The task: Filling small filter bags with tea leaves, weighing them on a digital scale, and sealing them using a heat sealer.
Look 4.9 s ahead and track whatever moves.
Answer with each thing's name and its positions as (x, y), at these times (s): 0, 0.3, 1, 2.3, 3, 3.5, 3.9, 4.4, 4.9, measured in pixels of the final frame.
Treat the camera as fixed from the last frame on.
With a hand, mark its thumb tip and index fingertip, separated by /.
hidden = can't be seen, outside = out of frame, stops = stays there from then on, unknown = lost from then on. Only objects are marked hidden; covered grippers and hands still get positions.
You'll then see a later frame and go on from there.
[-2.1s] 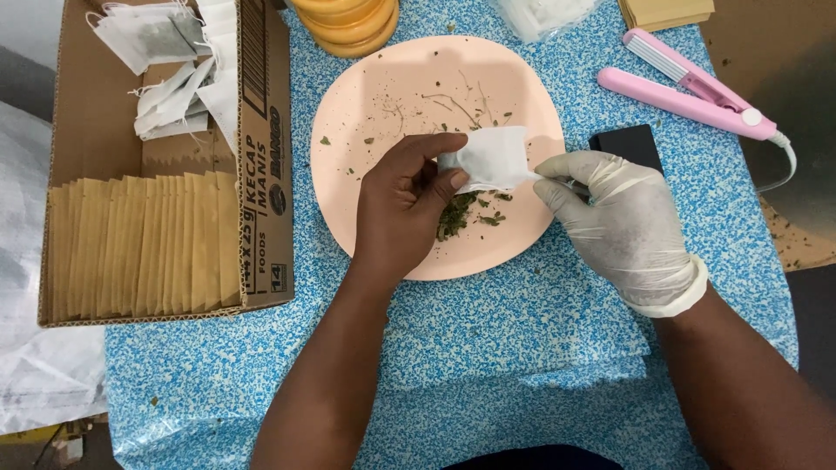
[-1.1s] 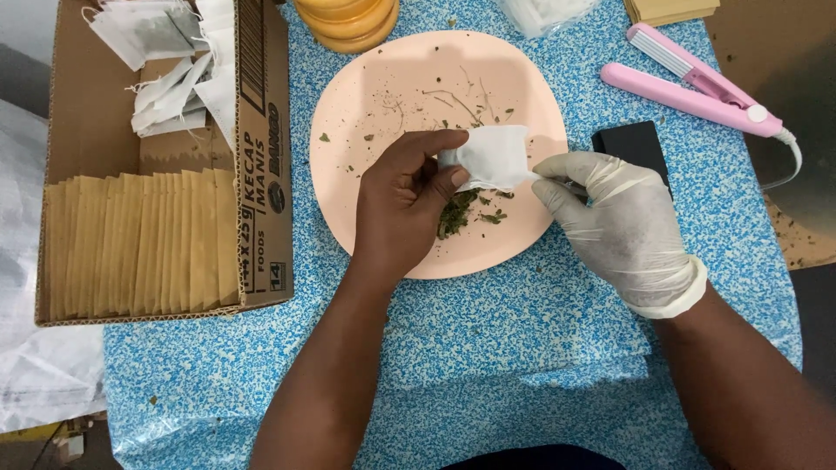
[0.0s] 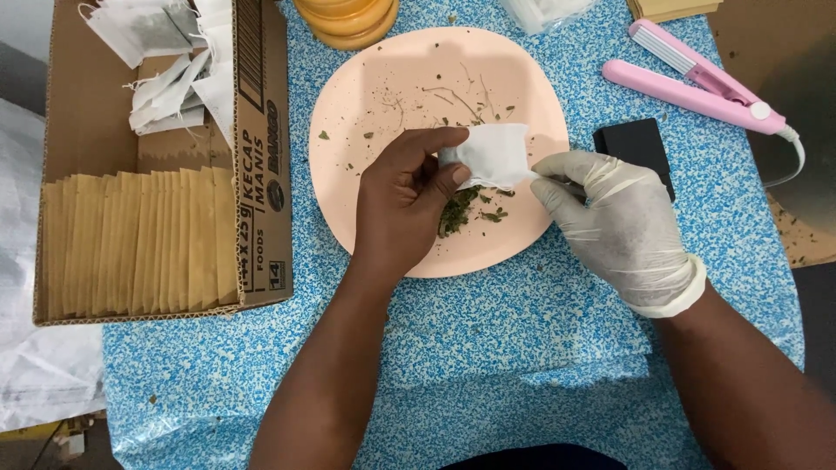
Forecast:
white filter tea bag: (486, 157) (485, 157) (485, 157) (486, 155) (482, 149) (465, 141) (451, 127) (413, 93) (397, 89)
white plastic spoon: (534, 175) (532, 176) (533, 176) (532, 176) (543, 167) (550, 161) (555, 152) (544, 147) (493, 167)
left hand: (464, 170)/(464, 137) (463, 172)/(464, 136) (464, 170)/(463, 137) (463, 172)/(464, 135) (459, 166)/(456, 131) (440, 156)/(435, 121) (426, 147)/(414, 110) (388, 128)/(362, 95) (405, 138)/(353, 82)
right hand: (537, 184)/(535, 178) (535, 185)/(532, 178) (534, 185)/(533, 174) (535, 184)/(535, 173) (544, 174)/(542, 164) (553, 169)/(552, 154) (563, 163)/(562, 150) (565, 160)/(564, 139) (527, 173)/(516, 162)

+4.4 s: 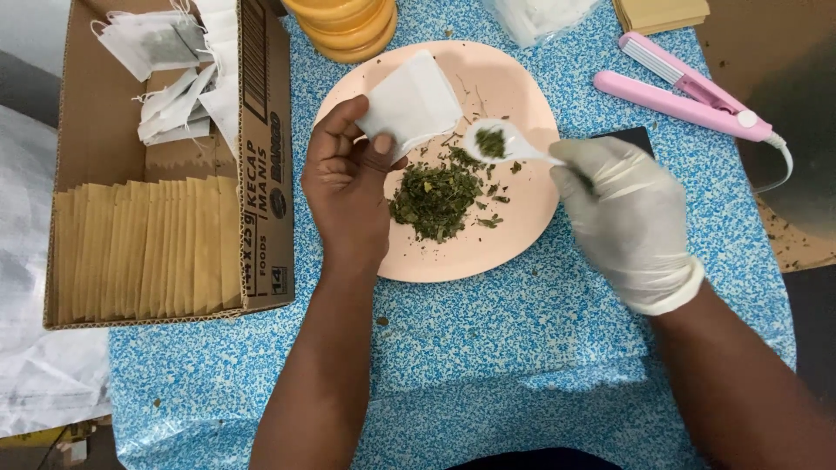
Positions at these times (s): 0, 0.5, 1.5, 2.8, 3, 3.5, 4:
white filter tea bag: (410, 104) (395, 101) (473, 152) (488, 170) (499, 177) (634, 112) (627, 135)
white plastic spoon: (537, 155) (487, 175) (505, 200) (527, 209) (462, 160) (507, 193) (510, 192)
left hand: (386, 138)/(361, 107) (402, 147)/(352, 94) (471, 185)/(478, 152) (505, 209)/(488, 162) (520, 221)/(511, 174) (471, 181)/(457, 146) (472, 182)/(457, 145)
right hand: (557, 168)/(556, 147) (521, 180)/(510, 170) (514, 190)/(521, 174) (549, 196)/(540, 164) (531, 206)/(534, 182) (657, 144)/(666, 117) (655, 162)/(656, 130)

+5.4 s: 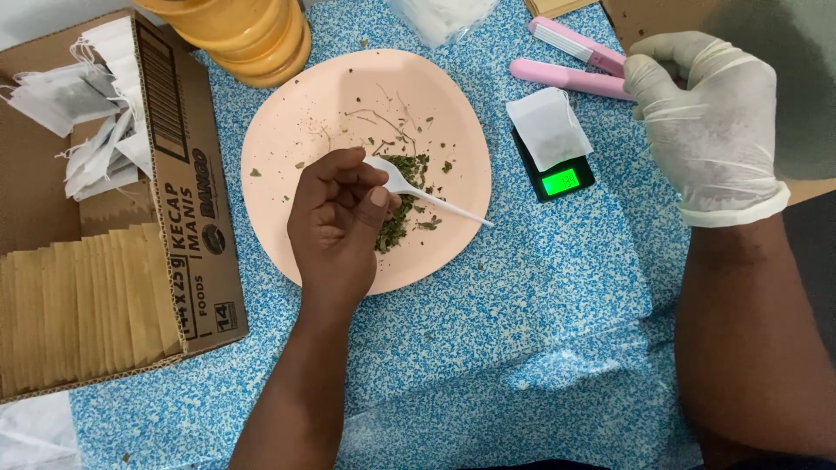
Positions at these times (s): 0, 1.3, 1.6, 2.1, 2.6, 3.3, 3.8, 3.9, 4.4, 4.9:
white filter tea bag: (549, 128) (549, 127) (541, 113) (439, 146) (388, 185) (364, 175) stops
white plastic spoon: (427, 197) (426, 198) (427, 198) (427, 197) (443, 204) (434, 198) stops
left hand: (379, 191)/(358, 158) (378, 193)/(359, 158) (380, 193)/(361, 160) (412, 207)/(371, 138) (386, 193)/(381, 180) (358, 182)/(349, 173) stops
right hand: (631, 60)/(623, 58) (580, 135)/(570, 103) (579, 120)/(573, 76) (468, 180)/(466, 136) (477, 175)/(459, 146) (560, 137)/(541, 105) stops

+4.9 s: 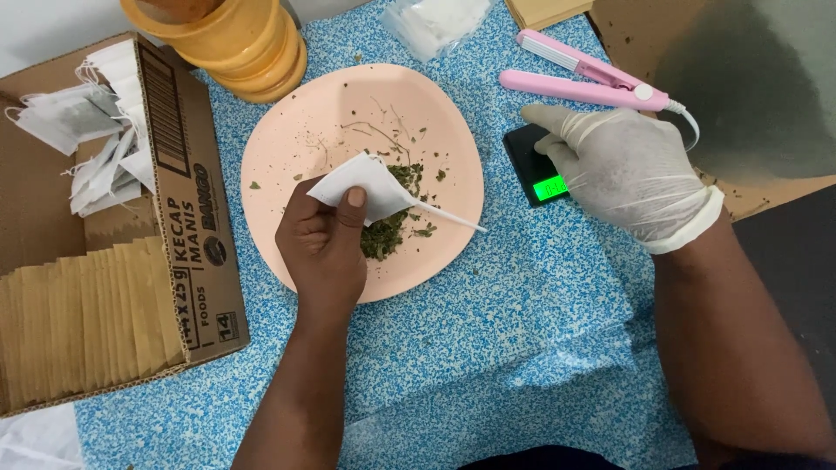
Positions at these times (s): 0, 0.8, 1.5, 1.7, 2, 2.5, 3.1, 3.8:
white filter tea bag: (363, 187) (364, 187) (362, 186) (362, 186) (363, 185) (365, 186) (397, 196) (540, 115)
white plastic spoon: (427, 208) (427, 207) (427, 206) (426, 206) (427, 205) (428, 206) (372, 174) (422, 204)
left hand: (356, 193)/(349, 184) (359, 192)/(350, 183) (358, 193)/(349, 184) (359, 192)/(349, 183) (358, 192)/(350, 181) (359, 192)/(350, 181) (390, 204)/(386, 191) (381, 197)/(368, 178)
right hand: (549, 145)/(533, 112) (587, 94)/(583, 61) (580, 167)/(560, 101) (581, 172)/(562, 100) (578, 173)/(561, 102) (572, 169)/(557, 109) (441, 214)/(431, 190) (569, 127)/(567, 115)

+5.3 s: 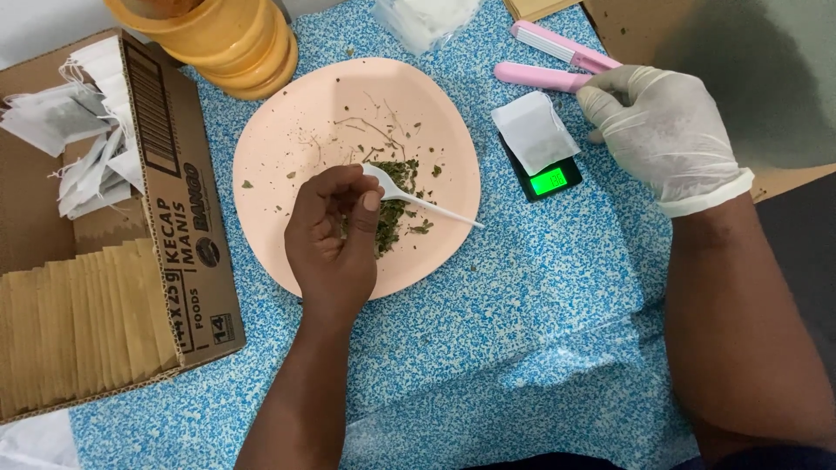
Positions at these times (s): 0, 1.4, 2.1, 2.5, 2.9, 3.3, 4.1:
white filter tea bag: (536, 132) (536, 132) (536, 132) (532, 132) (532, 132) (455, 122) (297, 174)
white plastic spoon: (418, 201) (419, 202) (419, 202) (418, 202) (419, 202) (412, 201) (400, 199)
left hand: (372, 197)/(357, 173) (376, 198)/(365, 174) (376, 197)/(366, 175) (376, 197)/(367, 175) (375, 197)/(366, 176) (385, 199)/(370, 164) (280, 178)/(277, 162)
right hand: (579, 95)/(579, 88) (576, 95)/(578, 90) (565, 124)/(566, 95) (557, 135)/(556, 104) (566, 137)/(554, 101) (481, 150)/(473, 116) (413, 210)/(418, 188)

